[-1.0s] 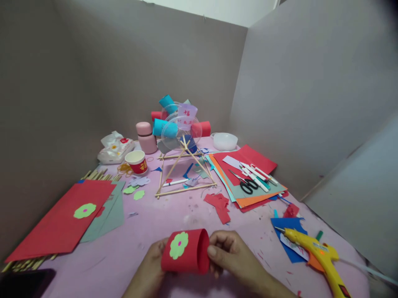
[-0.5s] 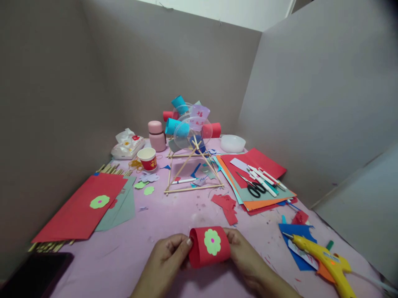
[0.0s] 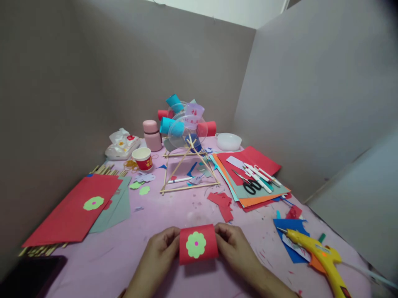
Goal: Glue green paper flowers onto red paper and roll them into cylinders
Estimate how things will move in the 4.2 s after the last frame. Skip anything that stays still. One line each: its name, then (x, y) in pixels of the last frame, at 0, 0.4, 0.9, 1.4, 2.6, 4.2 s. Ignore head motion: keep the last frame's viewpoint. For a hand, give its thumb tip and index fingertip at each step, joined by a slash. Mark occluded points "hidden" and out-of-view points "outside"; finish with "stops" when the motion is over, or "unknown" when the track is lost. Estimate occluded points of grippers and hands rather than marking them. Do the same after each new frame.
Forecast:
red paper strip with green flower: (198, 244) (198, 242) (203, 236) (200, 242) (198, 241) hidden
left hand: (188, 237)/(191, 243) (190, 235)/(189, 243) (190, 235)/(187, 251) (191, 238)/(191, 246) (191, 240)/(194, 237) unknown

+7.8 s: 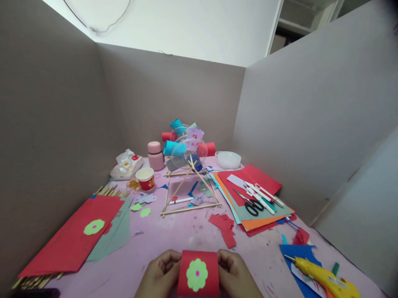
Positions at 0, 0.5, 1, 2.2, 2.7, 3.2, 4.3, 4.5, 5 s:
red paper strip with green flower: (198, 273) (197, 274) (198, 272) (197, 270) (198, 264) (198, 259) (195, 275) stops

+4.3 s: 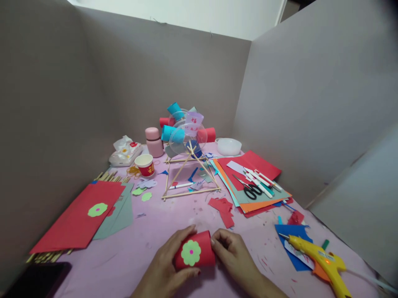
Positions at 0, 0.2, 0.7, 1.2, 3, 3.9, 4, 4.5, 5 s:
red paper strip with green flower: (195, 251) (195, 252) (196, 250) (195, 249) (198, 251) (201, 250) (201, 249) (204, 266) (201, 267)
left hand: (194, 269)/(196, 230) (195, 268)/(197, 233) (196, 266)/(200, 235) (196, 259)/(200, 235) unknown
right hand: (209, 239)/(213, 252) (210, 240)/(214, 252) (210, 241)/(213, 253) (210, 244)/(212, 254) (203, 244)/(209, 250) (206, 245)/(210, 252) (207, 243)/(211, 251) (213, 236)/(211, 231) (212, 268)/(200, 268)

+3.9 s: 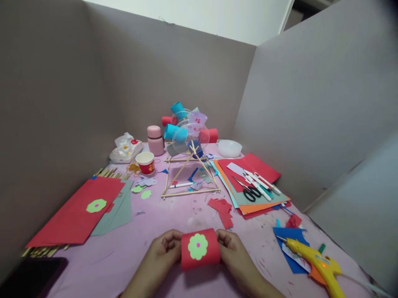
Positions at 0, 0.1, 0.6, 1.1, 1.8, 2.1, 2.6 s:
red paper strip with green flower: (200, 249) (200, 249) (203, 265) (200, 266) (197, 262) (197, 261) (199, 270)
yellow hot glue gun: hidden hidden hidden hidden (319, 258) (328, 266) (350, 274)
left hand: (190, 244)/(190, 244) (190, 241)/(191, 244) (176, 254)/(192, 253) (172, 238)/(177, 233) (187, 234)/(179, 214) (188, 234)/(185, 221) (189, 236)/(189, 219)
right hand: (205, 244)/(209, 252) (206, 243)/(210, 251) (213, 236)/(211, 231) (212, 267)/(199, 267) (315, 257)/(311, 257) (326, 274)/(330, 280) (338, 278)/(343, 276)

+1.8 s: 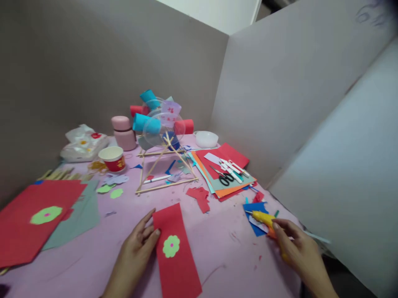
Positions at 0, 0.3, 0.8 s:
yellow hot glue gun: (272, 223) (277, 227) (291, 228)
left hand: (163, 227)/(155, 211) (164, 227)/(161, 216) (165, 229)/(165, 214)
right hand: (271, 223)/(269, 224) (278, 234)/(281, 237) (285, 235)/(288, 233)

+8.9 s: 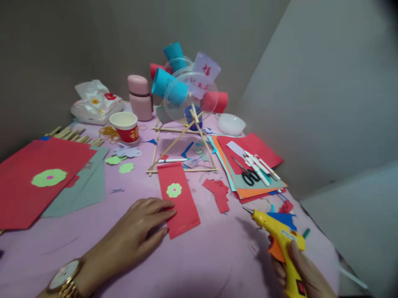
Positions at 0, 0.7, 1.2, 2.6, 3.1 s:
red paper strip with green flower: (178, 199) (176, 199) (176, 199) (178, 235) (164, 233)
yellow hot glue gun: (283, 237) (313, 257) (298, 249) (329, 287) (329, 287)
left hand: (164, 227)/(178, 214) (166, 226)/(175, 208) (159, 222)/(175, 210) (166, 241)/(169, 247) (148, 219)/(150, 219)
right hand: (284, 239)/(268, 249) (315, 258)/(304, 258) (296, 260)/(294, 243) (201, 192)/(202, 160) (183, 230)/(188, 216)

